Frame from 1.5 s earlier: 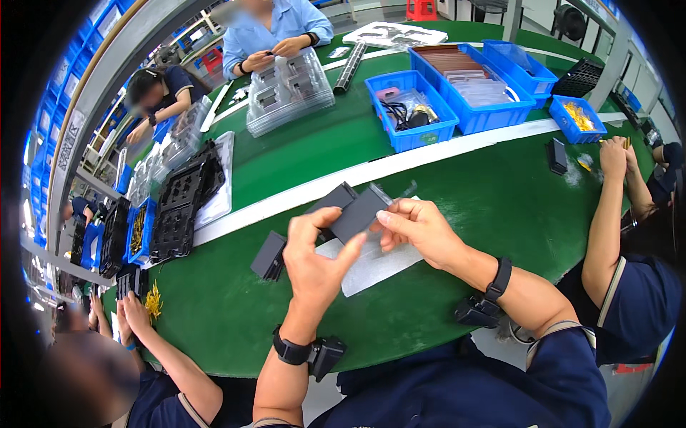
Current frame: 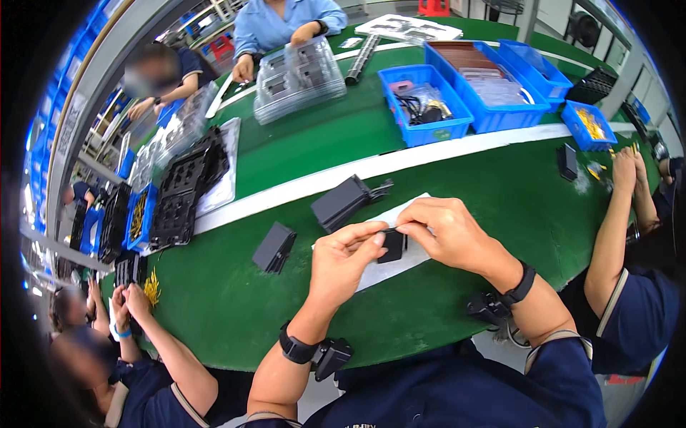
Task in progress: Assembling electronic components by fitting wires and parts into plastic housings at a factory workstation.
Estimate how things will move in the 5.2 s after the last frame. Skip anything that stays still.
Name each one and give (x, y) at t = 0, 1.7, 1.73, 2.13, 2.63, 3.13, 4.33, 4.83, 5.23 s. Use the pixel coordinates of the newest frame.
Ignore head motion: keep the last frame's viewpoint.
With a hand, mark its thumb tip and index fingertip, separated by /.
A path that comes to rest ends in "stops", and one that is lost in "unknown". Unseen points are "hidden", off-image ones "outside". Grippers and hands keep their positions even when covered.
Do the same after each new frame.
black plastic housing plate: (390, 244) (363, 237) (364, 238) (365, 238) (306, 227) (269, 245) stops
black plastic housing plate: (338, 200) (338, 200) (338, 200) (338, 200) (338, 200) (338, 200) (385, 240) (386, 240) (389, 244)
left hand: (380, 236)/(382, 223) (366, 222)/(363, 216) (370, 223)/(368, 217) (380, 227)/(377, 219) (301, 201)/(292, 183) (331, 220)/(307, 190) (375, 230)/(376, 222) (372, 229)/(376, 219) (380, 231)/(382, 220)
right hand: (404, 228)/(406, 224) (385, 250)/(391, 238) (385, 252)/(391, 241) (388, 238)/(392, 229) (383, 242)/(377, 239) (381, 243)/(379, 240) (402, 224)/(396, 219) (406, 220)/(396, 212) (404, 223)/(405, 220)

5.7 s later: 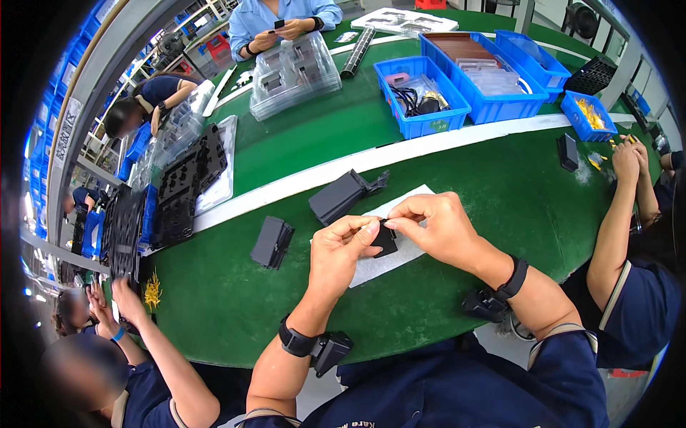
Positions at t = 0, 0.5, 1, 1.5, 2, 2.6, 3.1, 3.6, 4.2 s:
black plastic housing plate: (383, 239) (385, 241) (373, 233) (360, 229) (363, 233) (273, 225) (263, 237) stops
black plastic housing plate: (336, 194) (336, 194) (336, 194) (336, 194) (336, 194) (336, 194) (346, 193) (382, 233) (384, 233)
left hand: (376, 224)/(380, 217) (375, 226)/(373, 223) (367, 218)/(365, 218) (370, 219)/(366, 208) (370, 219)/(363, 201) (292, 205)/(277, 193) (341, 215)/(318, 182) (375, 226)/(372, 213) (366, 222)/(372, 214)
right hand: (396, 224)/(395, 218) (391, 230)/(386, 218) (384, 236)/(382, 220) (382, 230)/(389, 223) (384, 233)/(385, 235) (378, 232)/(378, 234) (383, 214)/(377, 220) (392, 218)/(390, 214) (402, 214)/(395, 207)

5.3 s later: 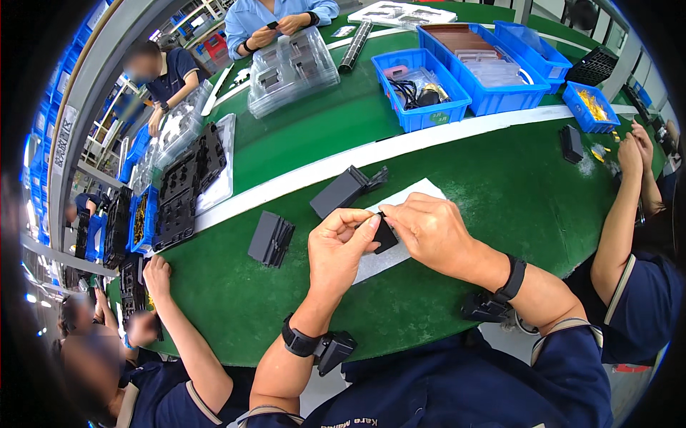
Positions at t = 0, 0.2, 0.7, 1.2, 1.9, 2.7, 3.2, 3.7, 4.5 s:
black plastic housing plate: (384, 234) (383, 235) (381, 238) (360, 227) (320, 223) (258, 236) stops
black plastic housing plate: (337, 190) (337, 190) (337, 190) (337, 190) (337, 190) (337, 190) (382, 227) stops
left hand: (374, 220)/(372, 215) (374, 220)/(371, 217) (372, 215)/(371, 217) (367, 211)/(362, 203) (309, 192)/(304, 173) (339, 213)/(315, 183) (380, 219)/(376, 205) (366, 215)/(373, 206) (383, 222)/(382, 209)
right hand: (394, 221)/(390, 210) (393, 224)/(385, 210) (387, 226)/(380, 210) (381, 230)/(387, 223) (379, 227)/(379, 230) (375, 234)/(376, 237) (389, 215)/(385, 211) (402, 212)/(390, 205) (395, 213)/(398, 209)

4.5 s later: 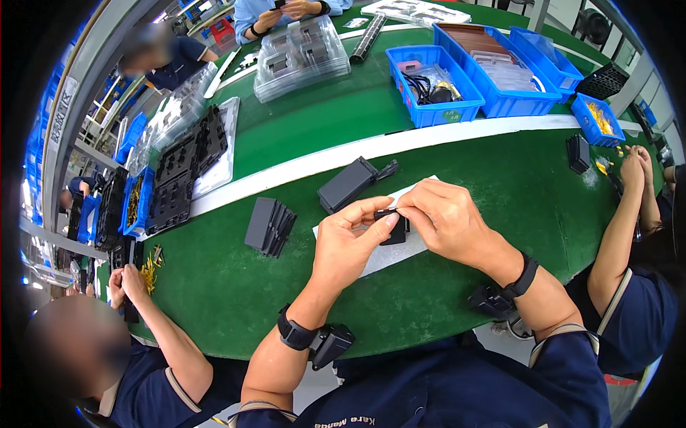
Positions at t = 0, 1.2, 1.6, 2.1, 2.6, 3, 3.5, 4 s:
black plastic housing plate: (391, 227) (389, 231) (367, 217) (371, 219) (287, 205) (270, 216) (264, 224) (264, 224)
black plastic housing plate: (345, 182) (345, 182) (345, 182) (345, 182) (345, 182) (345, 182) (347, 183) (392, 218)
left hand: (389, 217)/(389, 204) (379, 213)/(378, 212) (372, 202)/(370, 194) (385, 213)/(381, 205) (284, 184)/(275, 169) (262, 194)/(258, 191) (345, 207)/(328, 178) (392, 223)/(378, 191)
right hand: (403, 209)/(407, 205) (396, 221)/(391, 207) (391, 230)/(399, 228) (392, 220)/(397, 217) (390, 214)/(384, 218) (389, 218)/(385, 222) (387, 223)/(386, 225) (399, 205)/(398, 202)

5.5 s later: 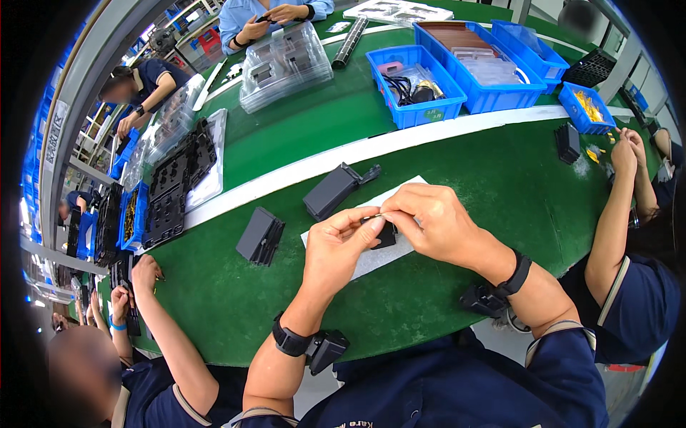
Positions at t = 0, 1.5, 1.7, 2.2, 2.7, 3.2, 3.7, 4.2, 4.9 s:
black plastic housing plate: (382, 232) (352, 220) (353, 223) (359, 227) (401, 272) stops
black plastic housing plate: (328, 189) (328, 189) (328, 189) (328, 189) (328, 189) (333, 189) (330, 186) (344, 193) (351, 197)
left hand: (375, 218)/(375, 207) (358, 205)/(356, 195) (360, 207)/(357, 200) (368, 215)/(363, 202) (406, 250)/(404, 223) (332, 202)/(320, 177) (335, 201)/(315, 172) (345, 204)/(332, 174) (342, 212)/(338, 189)
right hand: (389, 214)/(389, 209) (375, 233)/(380, 225) (374, 225)/(379, 215) (376, 224)/(379, 223) (398, 173)/(397, 184) (382, 239)/(384, 234) (381, 234)/(384, 231) (378, 210)/(373, 207) (373, 216)/(369, 214)

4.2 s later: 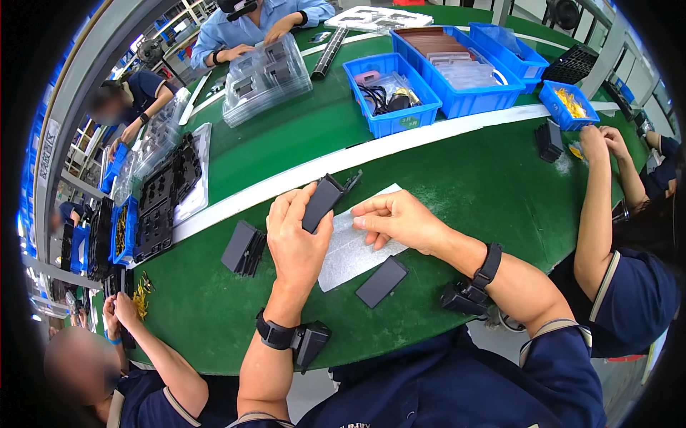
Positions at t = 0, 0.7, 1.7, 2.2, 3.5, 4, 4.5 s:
black plastic housing plate: (322, 203) (330, 207) (352, 237) (350, 235) (365, 233) (364, 236) (361, 238)
left hand: (324, 213)/(310, 185) (323, 222)/(317, 199) (339, 232)/(332, 217) (325, 226)/(325, 216) (354, 225)/(355, 214) (350, 220)/(352, 214) (349, 223)/(348, 222)
right hand: (356, 219)/(353, 215) (352, 224)/(349, 222) (354, 222)/(351, 214) (359, 226)/(362, 224) (377, 215)/(379, 213) (366, 220)/(366, 213) (368, 228)/(359, 215)

